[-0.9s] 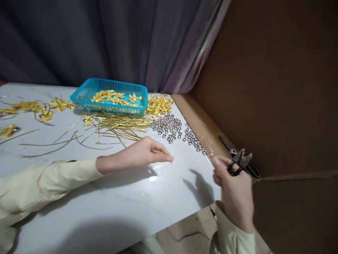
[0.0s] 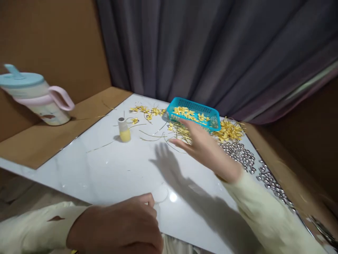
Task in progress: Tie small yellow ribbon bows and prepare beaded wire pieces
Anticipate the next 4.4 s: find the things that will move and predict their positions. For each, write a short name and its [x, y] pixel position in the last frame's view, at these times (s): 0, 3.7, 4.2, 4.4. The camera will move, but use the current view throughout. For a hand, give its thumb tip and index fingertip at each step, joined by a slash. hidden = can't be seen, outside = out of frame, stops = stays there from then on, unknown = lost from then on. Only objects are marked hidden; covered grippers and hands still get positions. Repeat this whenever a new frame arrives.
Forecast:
left hand: outside [172, 91]/[179, 85] [190, 115]/[189, 112] unknown

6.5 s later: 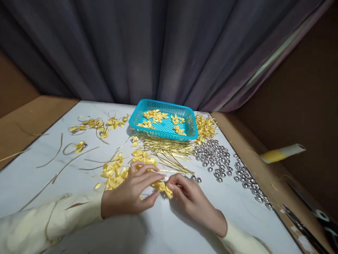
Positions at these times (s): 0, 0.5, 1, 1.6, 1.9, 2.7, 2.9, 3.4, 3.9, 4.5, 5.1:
yellow ribbon bow: [164, 188] [163, 194] [166, 209] [164, 201] [165, 194] [163, 199] stops
left hand: [157, 189]/[165, 179] [160, 195]/[159, 193] [160, 206]/[156, 208] [161, 188]/[154, 196] [160, 187]/[155, 194] [159, 189]/[155, 197] [160, 188]/[156, 198] [154, 180]/[155, 176] [156, 177]/[156, 179] [160, 179]/[150, 190] [157, 181]/[155, 185]
right hand: [169, 184]/[168, 190] [165, 199]/[170, 198] [166, 206]/[176, 204] [167, 194]/[173, 197] [166, 193]/[174, 195] [162, 198]/[172, 198] [162, 199]/[172, 199] [166, 195]/[169, 189] [163, 187]/[160, 182] [163, 181]/[160, 183] [168, 183]/[164, 179]

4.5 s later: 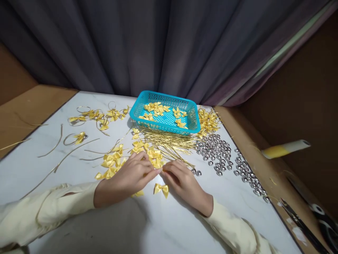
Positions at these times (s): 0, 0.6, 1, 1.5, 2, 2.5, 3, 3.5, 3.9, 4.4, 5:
yellow ribbon bow: [161, 170] [163, 173] [163, 177] [160, 182] [163, 195] [167, 194] [167, 194] [167, 194] [167, 196] [164, 182] [163, 184]
left hand: [161, 171]/[151, 181] [158, 173]/[156, 177] [158, 177]/[161, 177] [156, 180]/[153, 184] [157, 190]/[152, 194] [162, 198]/[158, 195] [161, 188]/[156, 194] [163, 187]/[156, 192] [161, 190]/[156, 195] [161, 177]/[157, 181] [160, 179]/[155, 183]
right hand: [163, 173]/[161, 175] [168, 175]/[165, 171] [168, 176]/[167, 179] [164, 183]/[168, 185] [168, 200]/[174, 197] [165, 197]/[176, 194] [167, 199]/[178, 194] [168, 190]/[175, 193] [167, 195]/[176, 195] [168, 182]/[171, 184] [173, 180]/[170, 186]

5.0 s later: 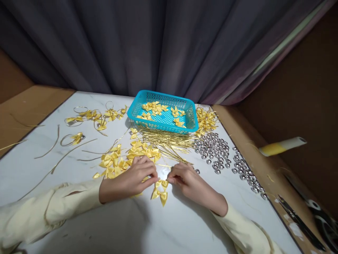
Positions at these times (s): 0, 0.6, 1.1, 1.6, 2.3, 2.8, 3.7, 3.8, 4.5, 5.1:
yellow ribbon bow: hidden [156, 155] [165, 161] [159, 166] [160, 174] [160, 185] [159, 204] [159, 205] [160, 204] [160, 196]
left hand: [158, 178]/[154, 183] [158, 178]/[154, 184] [157, 176]/[155, 178] [161, 170]/[165, 160] [161, 180]/[158, 162] [158, 184]/[158, 181] [153, 197]/[147, 201] [154, 199]/[146, 202] [155, 195]/[147, 199] [156, 184]/[149, 193]
right hand: [172, 179]/[169, 185] [160, 155]/[161, 155] [166, 158]/[167, 158] [161, 171]/[160, 168] [160, 166]/[161, 162] [165, 182]/[170, 183] [161, 203]/[171, 199] [160, 205]/[172, 199] [163, 202]/[171, 198] [158, 197]/[171, 190]

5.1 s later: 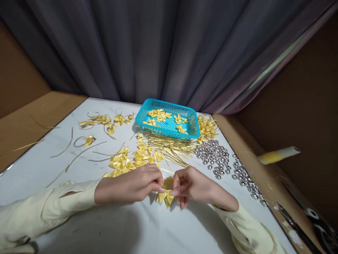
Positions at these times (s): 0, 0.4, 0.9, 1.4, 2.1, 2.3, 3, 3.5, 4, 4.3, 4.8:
yellow ribbon bow: [166, 195] [168, 195] [168, 181] [165, 174] [166, 180] stops
yellow ribbon bow: hidden hidden hidden hidden [160, 156] [154, 157] [174, 180] [173, 190] [175, 199] [177, 200] [173, 201]
left hand: [162, 184]/[157, 192] [163, 183]/[158, 192] [166, 175]/[161, 180] [165, 169]/[160, 174] [148, 195]/[159, 179] [143, 187]/[153, 175] [173, 180]/[172, 178] [172, 193]/[169, 193] [172, 206]/[168, 199] [173, 202]/[169, 199] [166, 194]/[163, 202]
right hand: [165, 195]/[176, 191] [171, 194]/[177, 194] [169, 181]/[177, 183] [168, 170]/[172, 174] [166, 159]/[163, 159] [160, 159]/[158, 161] [179, 181]/[175, 177] [176, 198]/[181, 195] [177, 204]/[186, 199] [181, 202]/[190, 200] [178, 200]/[185, 203]

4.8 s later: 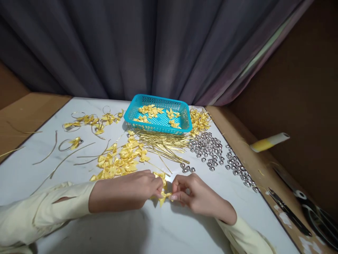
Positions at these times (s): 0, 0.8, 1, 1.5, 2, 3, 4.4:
yellow ribbon bow: [165, 197] [173, 175] [167, 174] [170, 182] [167, 194] [170, 182] hidden
yellow ribbon bow: hidden hidden hidden hidden hidden [144, 156] [160, 179]
left hand: [157, 191]/[154, 200] [167, 179]/[169, 166] [168, 183]/[170, 173] [167, 186]/[164, 180] [163, 192]/[158, 195] [145, 159]/[150, 155] [155, 180]/[159, 178]
right hand: [171, 196]/[178, 198] [178, 180]/[172, 185] [174, 184]/[170, 188] [174, 182]/[175, 183] [168, 197]/[178, 192] [172, 178]/[179, 173] [162, 179]/[169, 181]

